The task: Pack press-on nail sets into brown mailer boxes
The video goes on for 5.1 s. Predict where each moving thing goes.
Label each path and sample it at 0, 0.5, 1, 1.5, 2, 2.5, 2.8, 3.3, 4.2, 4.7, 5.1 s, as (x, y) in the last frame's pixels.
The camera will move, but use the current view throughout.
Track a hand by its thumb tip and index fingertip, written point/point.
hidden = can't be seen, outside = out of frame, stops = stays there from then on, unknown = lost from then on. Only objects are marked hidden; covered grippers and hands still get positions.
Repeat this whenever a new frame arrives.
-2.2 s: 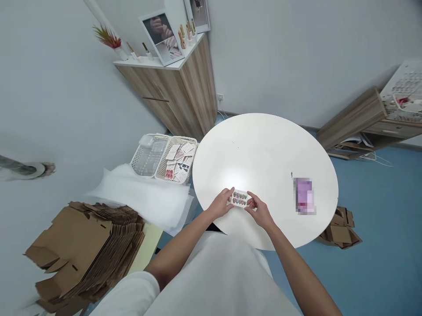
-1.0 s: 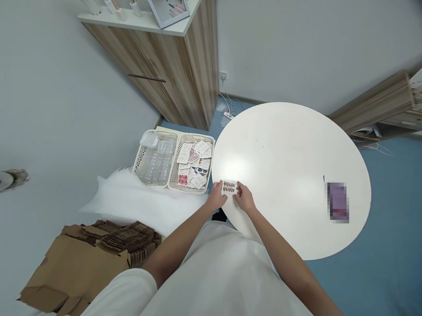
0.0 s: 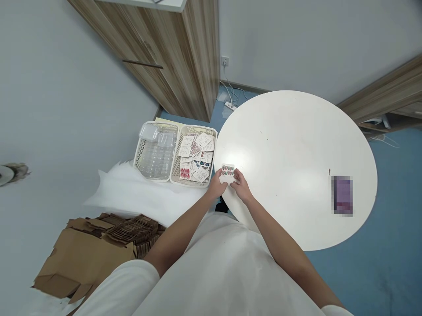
clear hinged plastic case: hidden hidden hidden hidden hidden hidden (159, 140) (158, 142) (158, 181) (195, 223) (240, 242)
left hand: (225, 184)/(222, 169) (225, 181)/(221, 167) (225, 192)/(221, 178) (213, 228)/(210, 216) (176, 237)/(176, 223) (162, 193)/(158, 184) (162, 163)/(158, 156) (160, 150)/(157, 145) (154, 181)/(150, 175) (189, 216)/(187, 202) (237, 228)/(237, 220)
right hand: (232, 185)/(236, 169) (233, 182)/(237, 167) (245, 193)/(246, 179) (250, 214)/(246, 207) (194, 222)/(196, 214) (179, 182)/(178, 176) (178, 158)/(173, 145) (173, 151)/(167, 134) (170, 181)/(168, 170) (209, 220)/(212, 209) (250, 236)/(251, 227)

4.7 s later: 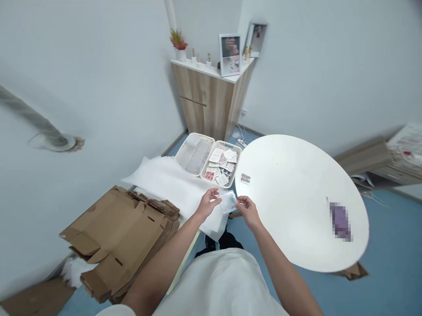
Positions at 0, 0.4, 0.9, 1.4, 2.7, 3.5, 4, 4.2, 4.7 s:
clear hinged plastic case: (228, 202) (262, 222) (303, 225) (322, 229) (321, 225) (323, 223) (314, 226) (311, 223) (302, 225)
left hand: (221, 199)/(218, 190) (259, 215)/(257, 212) (297, 222)/(290, 217) (314, 240)/(312, 215) (317, 239)/(310, 213) (320, 233)/(310, 211) (302, 234)/(300, 225) (302, 236)/(300, 229) (294, 233)/(291, 225)
right hand: (238, 204)/(238, 199) (270, 220)/(270, 217) (313, 232)/(308, 225) (329, 231)/(325, 231) (327, 241)/(327, 229) (330, 238)/(329, 227) (329, 221)/(319, 221) (325, 217)/(313, 219) (312, 239)/(308, 230)

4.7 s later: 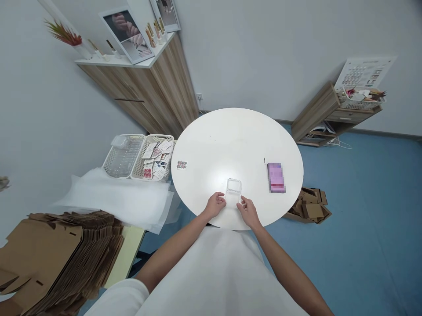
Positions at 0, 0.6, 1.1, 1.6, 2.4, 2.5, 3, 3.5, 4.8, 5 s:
white card of press-on nails: (181, 165) (181, 165) (181, 165) (181, 165) (182, 166) (183, 165) (184, 166) (187, 167) (234, 193) (233, 194)
left hand: (225, 204)/(224, 197) (226, 206)/(224, 201) (227, 203)/(227, 196) (213, 202)/(214, 197) (176, 170)/(179, 163) (176, 171)/(180, 164) (176, 171)/(181, 164) (182, 173)/(185, 161) (229, 201)/(230, 188) (228, 201)/(230, 188)
right hand: (239, 204)/(240, 197) (240, 207)/(241, 201) (241, 202)/(239, 196) (238, 201)/(236, 198) (189, 174)/(190, 166) (187, 172)/(190, 163) (187, 172)/(189, 162) (190, 174)/(194, 161) (239, 202)/(238, 188) (239, 202)/(239, 188)

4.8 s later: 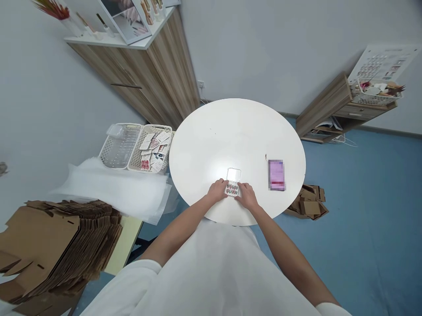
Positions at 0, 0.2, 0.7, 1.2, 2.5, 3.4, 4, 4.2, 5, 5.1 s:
white card of press-on nails: (232, 189) (232, 189) (232, 190) (232, 190) (236, 192) (234, 189) (236, 190) (234, 190) (193, 172) (189, 170)
clear hinged plastic case: (233, 183) (233, 183) (233, 183) (233, 183) (237, 185) (234, 188) (236, 190) (234, 189) (192, 171) (188, 169)
left hand: (227, 197)/(229, 184) (226, 197)/(229, 184) (227, 198)/(230, 183) (227, 197)/(228, 184) (230, 191)/(230, 184) (227, 189)/(227, 183) (231, 193)/(230, 193) (229, 193)/(228, 192) (189, 177)/(187, 170) (185, 174)/(183, 168)
right hand: (237, 198)/(237, 184) (237, 198)/(237, 184) (237, 199)/(237, 184) (238, 199)/(240, 184) (247, 180)/(246, 177) (242, 191)/(243, 184) (243, 194)/(244, 186) (240, 192)/(243, 186) (196, 177)/(201, 170) (190, 174)/(196, 167)

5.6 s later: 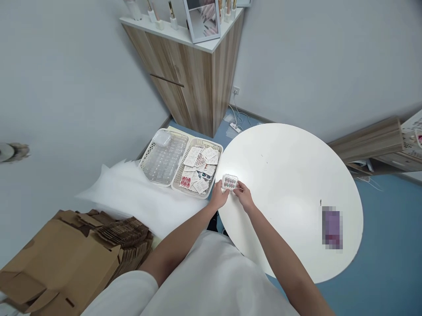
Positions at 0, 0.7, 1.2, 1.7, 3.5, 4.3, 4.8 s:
white foam wrap sheet: (148, 197) (148, 197) (148, 197) (148, 197) (154, 199) (163, 202) (240, 201)
left hand: (228, 190)/(222, 180) (228, 189)/(222, 178) (229, 192)/(221, 180) (231, 209)/(226, 196) (161, 222)/(166, 219) (180, 221)/(175, 216) (250, 230)/(238, 211)
right hand: (235, 190)/(237, 181) (233, 187)/(232, 179) (233, 193)/(240, 184) (240, 217)/(240, 209) (168, 221)/(173, 205) (203, 212)/(197, 200) (281, 232)/(286, 214)

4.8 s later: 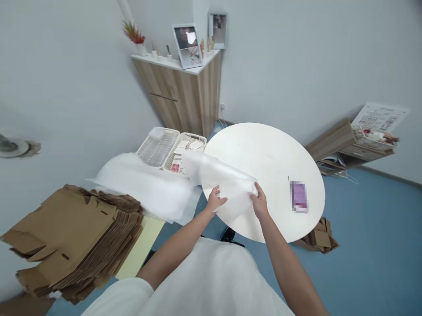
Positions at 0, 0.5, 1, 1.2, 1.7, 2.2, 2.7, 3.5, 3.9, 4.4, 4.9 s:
white card of press-on nails: (212, 163) (212, 163) (212, 163) (212, 163) (212, 163) (212, 163) (213, 162) (252, 197) (254, 202) stops
clear hinged plastic case: (212, 163) (212, 163) (212, 163) (212, 163) (212, 163) (212, 163) (214, 162) (252, 196) (254, 202) stops
white foam wrap sheet: (221, 180) (252, 191) (252, 184) (252, 184) (253, 181) (255, 182) stops
left hand: (227, 197)/(218, 186) (241, 198)/(236, 186) (241, 205)/(241, 194) (240, 206)/(241, 194) (240, 203)/(240, 190) (212, 173)/(205, 164) (209, 173)/(206, 164) (242, 205)/(244, 195) (246, 212)/(247, 202) (243, 226)/(244, 217) (238, 215)/(240, 217)
right hand: (251, 195)/(256, 183) (269, 210)/(271, 199) (259, 212)/(260, 201) (258, 210)/(260, 200) (259, 207)/(261, 196) (225, 180)/(227, 172) (215, 175)/(218, 165) (259, 212)/(257, 202) (260, 220)/(258, 208) (257, 231)/(255, 226) (258, 229)/(257, 220)

